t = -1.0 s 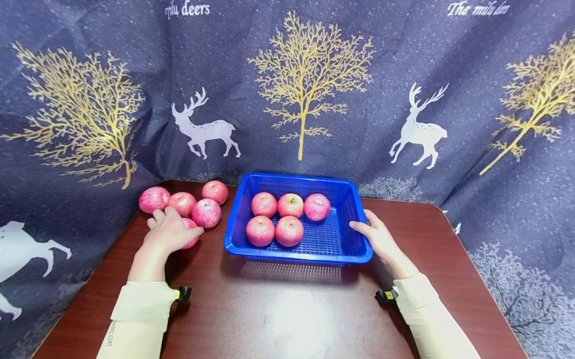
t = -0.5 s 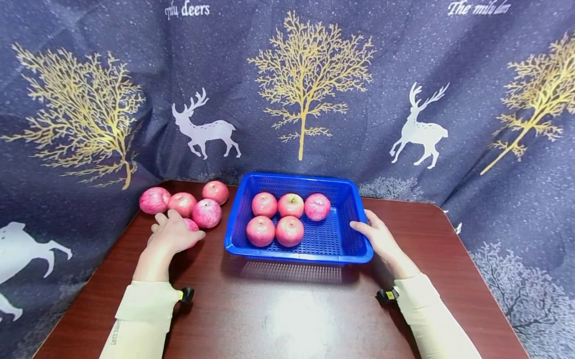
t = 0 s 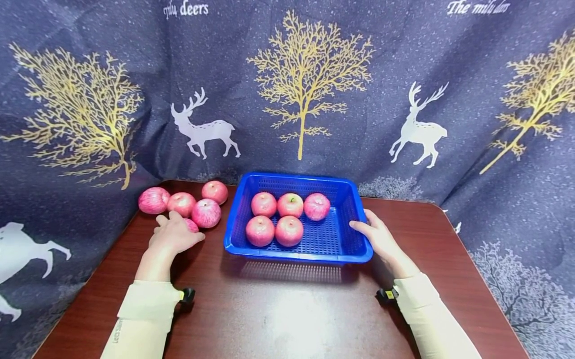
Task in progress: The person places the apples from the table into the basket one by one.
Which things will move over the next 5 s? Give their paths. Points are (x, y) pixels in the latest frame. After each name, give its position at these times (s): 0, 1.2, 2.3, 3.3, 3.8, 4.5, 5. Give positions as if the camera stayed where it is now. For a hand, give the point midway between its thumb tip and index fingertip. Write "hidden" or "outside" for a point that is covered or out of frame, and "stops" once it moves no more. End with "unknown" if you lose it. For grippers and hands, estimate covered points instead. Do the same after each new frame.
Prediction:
red apple: (186, 232) (184, 228) (193, 212) (231, 201) (254, 203) (283, 206) (298, 209)
left hand: (187, 227) (183, 223) (195, 205) (232, 194) (256, 198) (286, 203) (301, 208)

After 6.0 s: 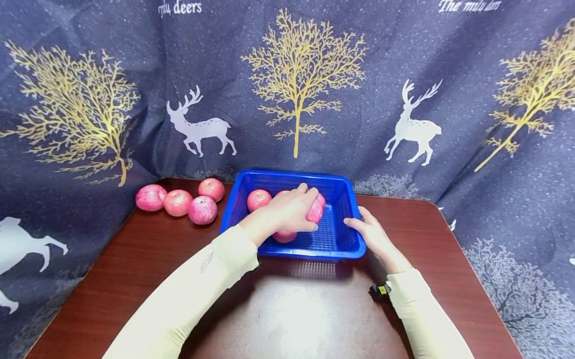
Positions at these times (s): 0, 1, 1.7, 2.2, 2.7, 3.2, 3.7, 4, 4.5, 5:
red apple: (310, 211) (316, 223) (314, 230) stops
left hand: (317, 214) (322, 227) (320, 235) (318, 234) (319, 224) (313, 205) (288, 179) (274, 174) (239, 168) (207, 165)

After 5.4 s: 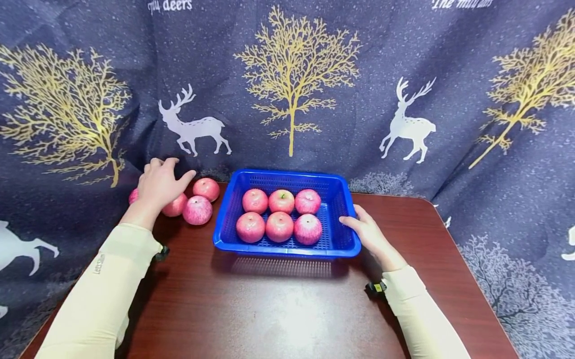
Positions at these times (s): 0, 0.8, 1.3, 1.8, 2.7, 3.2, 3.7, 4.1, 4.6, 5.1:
red apple: (143, 198) hidden hidden hidden (143, 198) (144, 192) (148, 181) (161, 171) (180, 163) (203, 160)
left hand: (182, 165) (165, 174) (162, 178) (153, 179) (149, 186) (147, 180) (150, 169) (163, 158) (182, 150) (205, 147)

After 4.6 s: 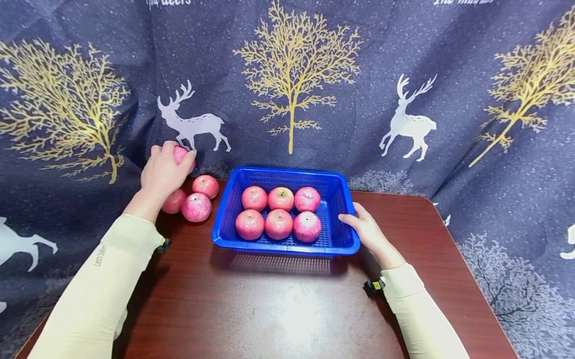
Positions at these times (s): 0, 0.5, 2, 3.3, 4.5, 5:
red apple: (179, 161) (202, 157) (270, 158) (304, 172) (329, 189) (328, 199)
left hand: (181, 147) (204, 144) (278, 148) (315, 167) (339, 190) (335, 202)

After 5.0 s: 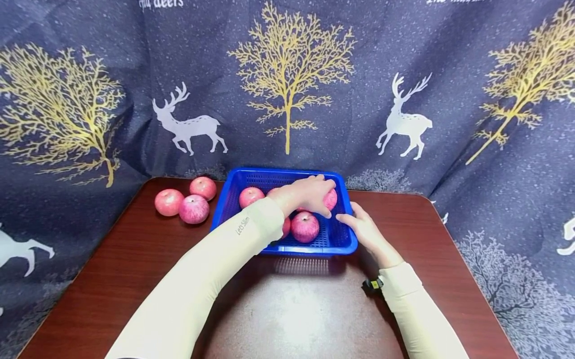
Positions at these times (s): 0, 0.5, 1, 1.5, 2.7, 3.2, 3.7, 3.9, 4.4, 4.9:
red apple: (325, 198) (327, 207) (323, 218) stops
left hand: (332, 202) (329, 210) (323, 215) (322, 209) (290, 184) (271, 173) (251, 167) (243, 164) (224, 159) (200, 149)

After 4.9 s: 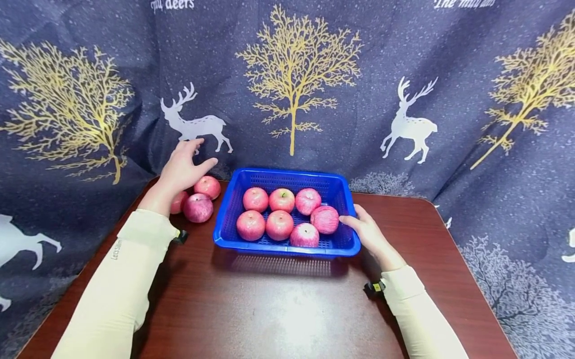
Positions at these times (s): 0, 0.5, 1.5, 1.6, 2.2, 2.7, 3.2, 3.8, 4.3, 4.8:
red apple: (175, 201) (175, 201) (175, 201) (175, 201) (175, 201) (176, 200) (175, 201) (175, 200) (173, 194) (178, 179)
left hand: (207, 149) (191, 155) (181, 179) (181, 181) (180, 187) (181, 188) (181, 188) (178, 189) (174, 183) (179, 167)

